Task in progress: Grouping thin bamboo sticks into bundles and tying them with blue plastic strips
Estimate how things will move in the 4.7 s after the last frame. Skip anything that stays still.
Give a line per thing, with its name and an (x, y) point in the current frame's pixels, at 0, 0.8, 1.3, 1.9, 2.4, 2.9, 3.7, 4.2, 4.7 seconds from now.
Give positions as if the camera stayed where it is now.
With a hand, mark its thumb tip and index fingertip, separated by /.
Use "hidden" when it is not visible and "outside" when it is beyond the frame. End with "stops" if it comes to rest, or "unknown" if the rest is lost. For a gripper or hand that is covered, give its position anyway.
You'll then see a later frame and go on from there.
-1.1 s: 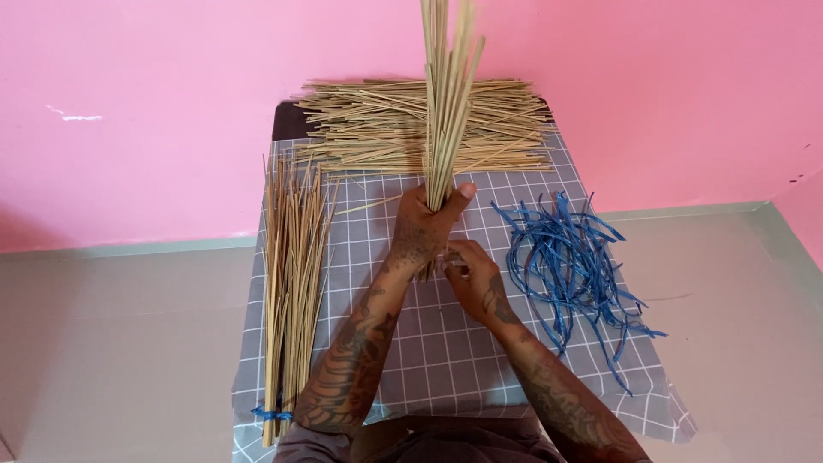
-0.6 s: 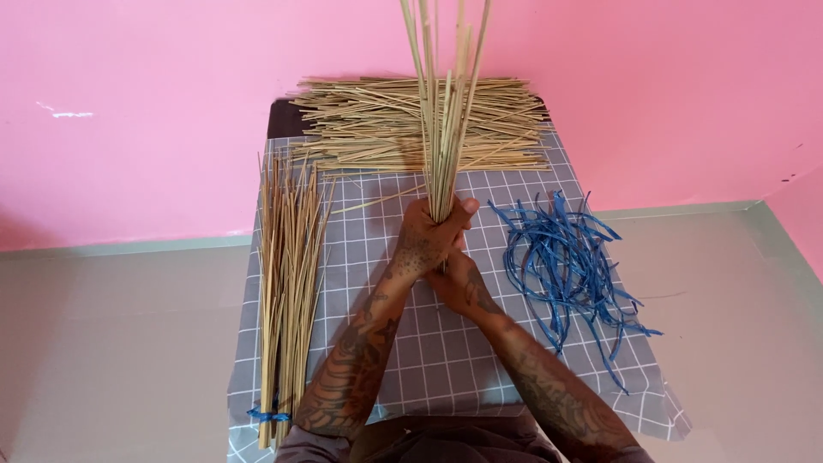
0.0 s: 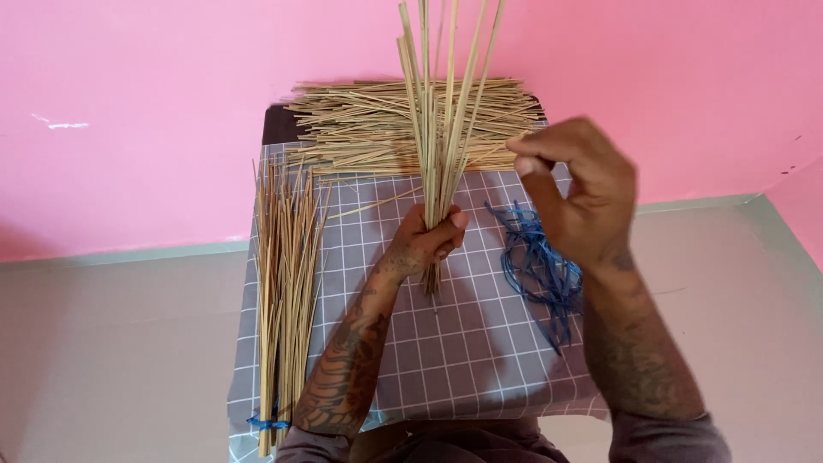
bundle of thin bamboo sticks: (438, 152) (453, 152) (438, 142) (401, 147) (414, 157) (424, 153) (450, 158) (455, 158) (412, 156)
single thin bamboo stick: hidden (484, 107) (581, 143) (643, 167) (532, 276) (472, 156) hidden hidden hidden
single thin bamboo stick: hidden hidden hidden hidden hidden hidden hidden (562, 105) (508, 134)
left hand: (463, 214)/(460, 231) (470, 224)/(463, 234) (462, 204)/(467, 222) (451, 193)/(457, 194) (462, 205)/(456, 202) (480, 216)/(468, 210) (479, 222)/(469, 226) (479, 226)/(475, 231) (456, 204)/(464, 204)
right hand: (512, 161)/(509, 143) (496, 70)/(505, 58) unknown

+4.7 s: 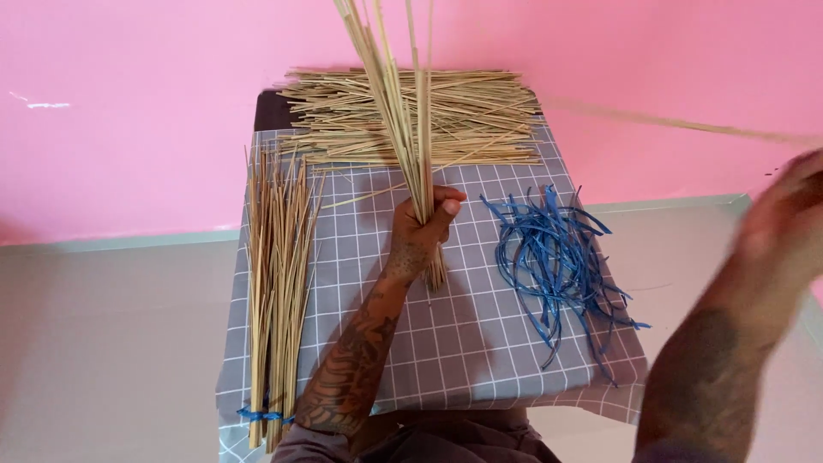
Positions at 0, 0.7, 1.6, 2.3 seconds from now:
bundle of thin bamboo sticks: (411, 148) (440, 150) (452, 148) (467, 152)
single thin bamboo stick: (510, 129) (466, 150) hidden hidden
left hand: (455, 198)/(463, 199) (474, 208)/(469, 215) (475, 207)/(467, 233) (491, 202)/(478, 216)

